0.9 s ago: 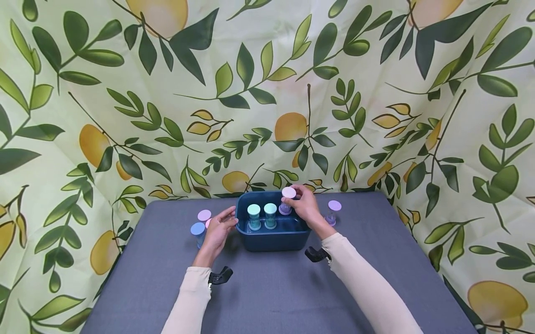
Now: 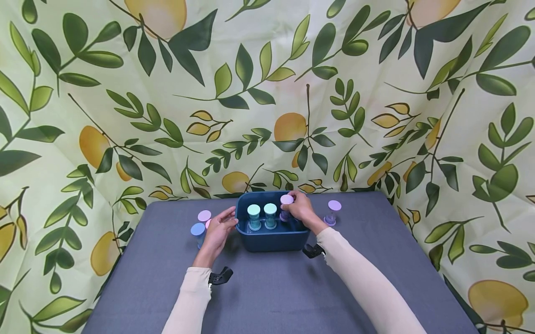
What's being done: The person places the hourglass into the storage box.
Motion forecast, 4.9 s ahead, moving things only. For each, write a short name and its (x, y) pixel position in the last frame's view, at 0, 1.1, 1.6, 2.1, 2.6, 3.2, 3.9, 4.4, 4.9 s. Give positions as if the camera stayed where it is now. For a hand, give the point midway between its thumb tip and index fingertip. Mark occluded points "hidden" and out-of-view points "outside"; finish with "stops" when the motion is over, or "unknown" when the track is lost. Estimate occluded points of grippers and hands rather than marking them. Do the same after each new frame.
right hand: (287, 203) (287, 211) (287, 211) (291, 202) (303, 196) (326, 193) (342, 196) (344, 199) (341, 203)

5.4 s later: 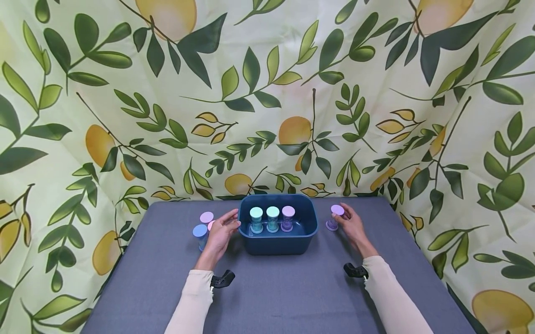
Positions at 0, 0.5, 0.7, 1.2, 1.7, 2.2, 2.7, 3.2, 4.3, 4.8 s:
purple hourglass: (334, 217) (335, 217) (335, 217) (334, 217) (334, 213) (335, 205) (334, 195) (325, 194) (297, 199) (287, 206)
right hand: (342, 210) (341, 211) (340, 211) (341, 210) (341, 204) (341, 195) (340, 185) (330, 184) (300, 190) (289, 197)

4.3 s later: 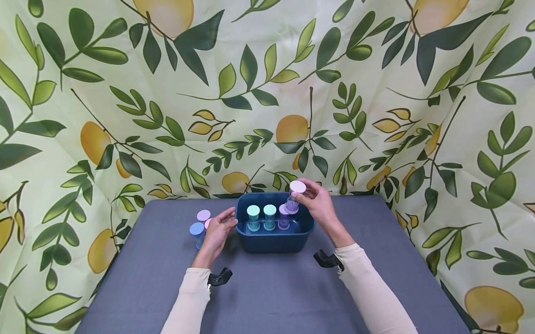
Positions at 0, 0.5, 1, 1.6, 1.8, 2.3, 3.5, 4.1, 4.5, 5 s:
purple hourglass: (294, 197) (284, 204) (272, 211) (264, 214) (262, 216) (257, 220) (251, 227) (251, 231) stops
right hand: (297, 188) (286, 195) (274, 203) (264, 210) (261, 213) (256, 216) (250, 228) (251, 231) stops

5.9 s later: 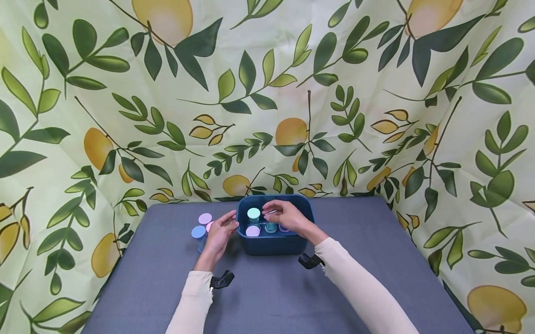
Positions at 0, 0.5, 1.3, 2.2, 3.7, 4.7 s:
left hand: (239, 218) (238, 218) (238, 218) (238, 218) (219, 217) (194, 229)
right hand: (267, 215) (287, 207) (315, 203) (316, 213) stops

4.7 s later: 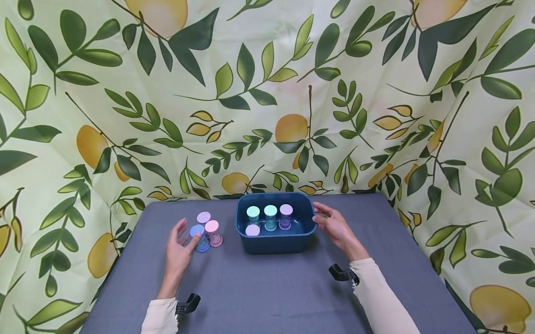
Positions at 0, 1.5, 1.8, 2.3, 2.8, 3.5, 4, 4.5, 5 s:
blue hourglass: (200, 238) (199, 238) (196, 240) (187, 244) (183, 236) (198, 218) (224, 208) (243, 206) (256, 209)
left hand: (192, 229) (198, 235) (195, 236) (185, 239) (181, 231) (197, 213) (224, 204) (245, 200) (258, 205)

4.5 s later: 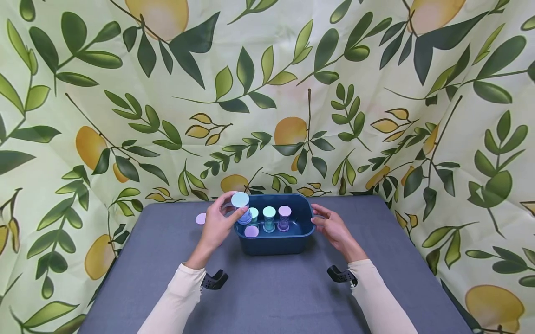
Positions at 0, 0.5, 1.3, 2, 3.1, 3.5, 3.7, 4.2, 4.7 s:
blue hourglass: (242, 208) (255, 211) (270, 224) (269, 227) (271, 232) (271, 234) stops
left hand: (244, 202) (257, 206) (274, 221) (273, 226) (274, 234) (273, 235) (273, 237) (272, 236) (273, 232)

